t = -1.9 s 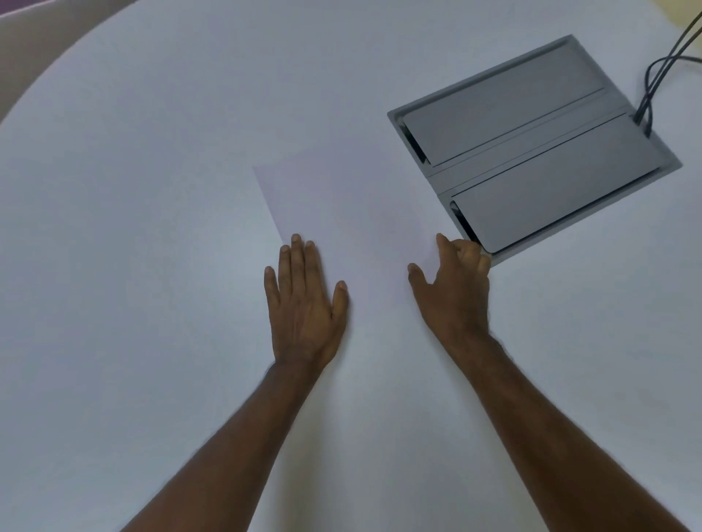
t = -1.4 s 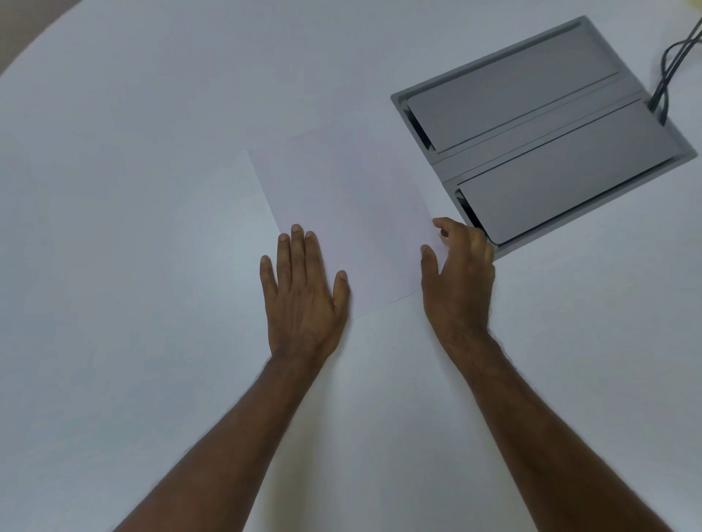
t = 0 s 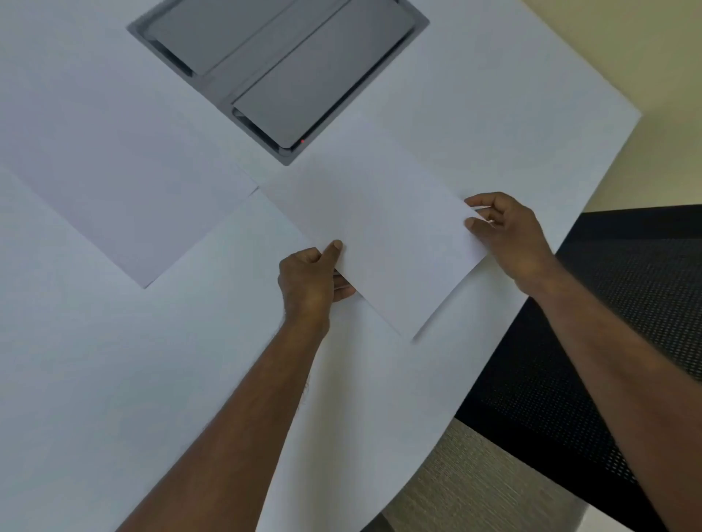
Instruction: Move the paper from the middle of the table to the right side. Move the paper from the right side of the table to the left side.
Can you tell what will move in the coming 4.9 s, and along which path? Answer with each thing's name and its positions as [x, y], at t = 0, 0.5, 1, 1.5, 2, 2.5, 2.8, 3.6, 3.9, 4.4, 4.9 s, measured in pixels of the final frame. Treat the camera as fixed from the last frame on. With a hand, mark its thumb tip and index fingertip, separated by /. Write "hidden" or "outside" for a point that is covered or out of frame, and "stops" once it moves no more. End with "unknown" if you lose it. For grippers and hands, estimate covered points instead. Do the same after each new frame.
white paper sheet: [378, 222] [426, 251] [434, 244] [428, 218] stops
white paper sheet: [115, 167] [115, 167] [115, 167] [115, 167] [115, 167] [115, 167] [115, 167] [115, 167] [133, 157] [130, 159] [40, 197]
left hand: [339, 245]/[341, 268] [376, 267]/[360, 281] [384, 282]/[363, 246] [386, 275]/[367, 240] [359, 265]/[339, 230] [167, 230]/[118, 206] [150, 233]/[88, 214] [155, 233]/[95, 216] [153, 235]/[93, 218] [99, 227]/[36, 218] outside
right hand: [469, 224]/[471, 206] [444, 270]/[469, 238] [461, 262]/[484, 229] [463, 258]/[487, 226] [450, 236]/[468, 213] [252, 191]/[263, 160] [217, 188]/[238, 153] [220, 184]/[227, 147] [216, 171]/[217, 152] [226, 164]/[222, 151] [152, 273]/[148, 252]

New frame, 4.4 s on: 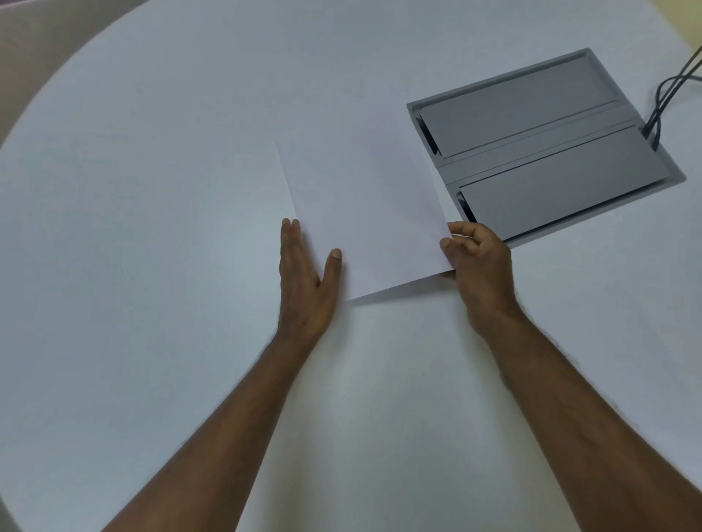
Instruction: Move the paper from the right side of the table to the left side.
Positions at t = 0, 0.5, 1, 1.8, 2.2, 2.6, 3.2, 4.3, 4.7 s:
white paper sheet: [365, 203] [305, 211] [178, 256] [116, 283] [110, 280] [112, 272] [100, 272] stops
left hand: [329, 250]/[290, 223] [220, 244]/[234, 242] [81, 243]/[92, 257] [59, 237]/[53, 247] [36, 248]/[19, 221] [60, 295]/[45, 264] [52, 292]/[32, 261] [62, 282]/[40, 247] [230, 265]/[214, 226]
right hand: [446, 243]/[447, 230] [354, 309]/[361, 291] [204, 308]/[239, 286] [126, 334]/[143, 314] [129, 330]/[171, 296] [122, 326]/[172, 294] [123, 328]/[164, 291] [147, 327]/[191, 289] [314, 293]/[357, 265]

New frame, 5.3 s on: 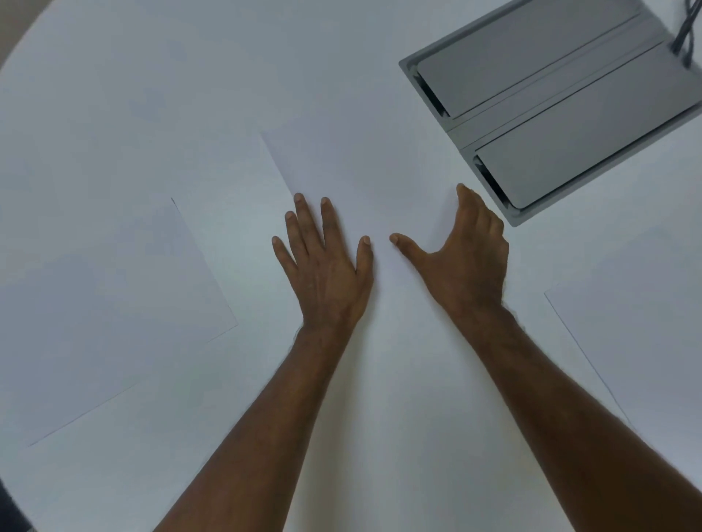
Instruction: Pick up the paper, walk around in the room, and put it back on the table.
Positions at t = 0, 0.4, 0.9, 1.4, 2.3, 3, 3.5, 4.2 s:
white paper sheet: [373, 192] [373, 192] [380, 195] [351, 308] hidden hidden hidden hidden
left hand: [359, 240]/[319, 206] [358, 240]/[322, 206] [340, 235]/[303, 206] [262, 336]/[264, 313] unknown
right hand: [397, 233]/[468, 189] [418, 214]/[468, 184] [465, 220]/[462, 212] [457, 364]/[461, 347] unknown

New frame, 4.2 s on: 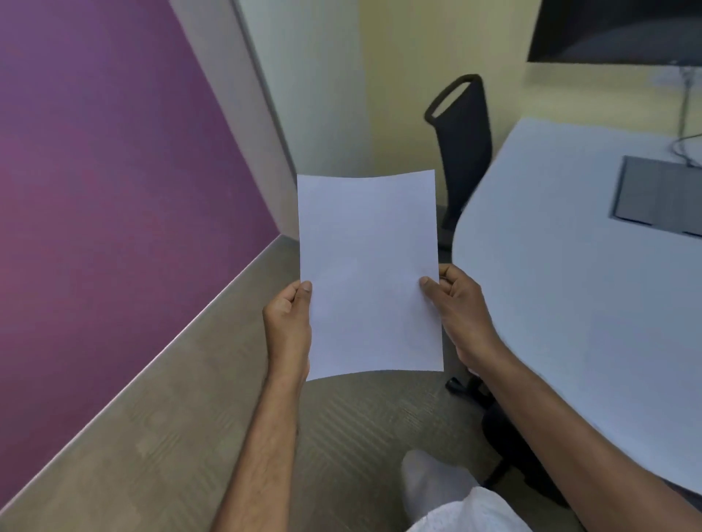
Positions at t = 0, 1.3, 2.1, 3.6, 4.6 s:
white paper sheet: [371, 274] [474, 120] [527, 143] [533, 177] [533, 177]
left hand: [307, 288]/[325, 288] [450, 98]/[452, 106] [530, 122]/[520, 128] [521, 165]/[536, 163] [521, 166]/[535, 163]
right hand: [424, 276]/[420, 272] [492, 138]/[496, 138] [523, 156]/[548, 151] [505, 184]/[525, 188] [505, 184]/[525, 188]

